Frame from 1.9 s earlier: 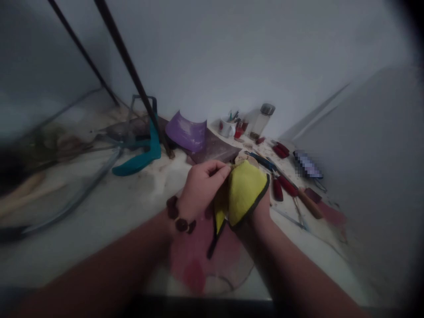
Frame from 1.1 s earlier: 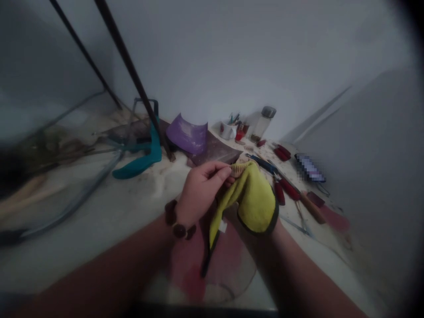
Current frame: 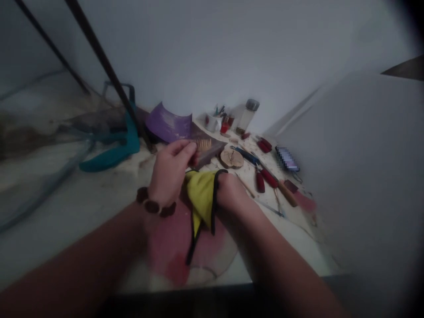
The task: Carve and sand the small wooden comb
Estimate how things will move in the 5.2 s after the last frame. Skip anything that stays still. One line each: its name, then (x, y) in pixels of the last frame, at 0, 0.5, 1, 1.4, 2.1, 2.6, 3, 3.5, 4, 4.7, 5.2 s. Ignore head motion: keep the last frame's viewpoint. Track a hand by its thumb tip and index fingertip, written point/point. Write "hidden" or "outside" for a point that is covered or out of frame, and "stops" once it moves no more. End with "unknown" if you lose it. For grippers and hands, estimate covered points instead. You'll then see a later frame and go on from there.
small wooden comb: (202, 146) (206, 158) (207, 156) (213, 160) (224, 168) (224, 169) (223, 169) (218, 165) stops
yellow and grey cloth: (202, 199) (204, 209) stops
wooden-handled carving knife: (244, 185) (238, 184) (229, 182) (220, 180) (235, 173) (235, 173) (234, 173) (224, 180) (221, 188) (222, 192) (222, 193)
left hand: (195, 143)/(196, 147) (204, 154)/(204, 158) (204, 154)/(204, 156) (210, 159)/(212, 161) (220, 172)/(221, 176) (222, 172)/(223, 177) (220, 174)/(224, 179) (216, 167)/(220, 173) (215, 167)/(220, 168) (215, 168)/(216, 166) (213, 168)/(213, 169)
right hand: (210, 190)/(207, 189) (226, 180)/(225, 187) (244, 175)/(245, 179) (219, 180)/(221, 186) (227, 171)/(229, 182) (228, 171)/(230, 183) (227, 170)/(229, 182) (223, 173)/(219, 177) (218, 177)/(214, 187) stops

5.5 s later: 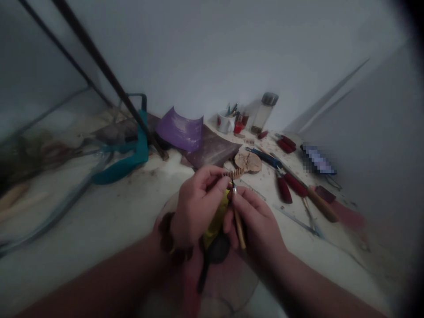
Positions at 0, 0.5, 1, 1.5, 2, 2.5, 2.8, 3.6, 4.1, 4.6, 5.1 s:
wooden-handled carving knife: (237, 213) (239, 212) (237, 212) (237, 212) (239, 212) (238, 209) (238, 209) (237, 208) (239, 207) (245, 199) (236, 203)
right hand: (234, 192)/(228, 203) (234, 190)/(230, 202) (233, 192)/(229, 202) (233, 191)/(228, 201) (236, 190)/(230, 204) (236, 190)/(231, 204) (236, 191)/(231, 203) (232, 191)/(230, 204) (235, 190)/(232, 205) (241, 187)/(237, 201) (232, 191)/(230, 199)

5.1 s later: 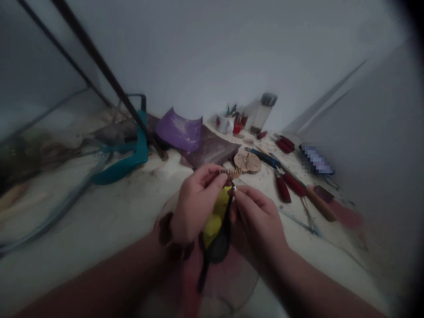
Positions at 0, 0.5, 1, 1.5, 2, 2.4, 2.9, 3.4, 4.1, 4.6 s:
small wooden comb: (231, 172) (232, 174) (238, 180) (232, 173) (236, 177) (234, 175) (236, 177) (237, 178) (238, 179) (232, 174)
left hand: (226, 175)/(225, 173) (226, 175)/(228, 172) (229, 181)/(232, 179) (226, 175)/(226, 174) (228, 178)/(230, 177) (228, 177)/(229, 176) (228, 178)/(231, 177) (225, 180)/(229, 175) (226, 182)/(230, 176) (226, 177)/(226, 176)

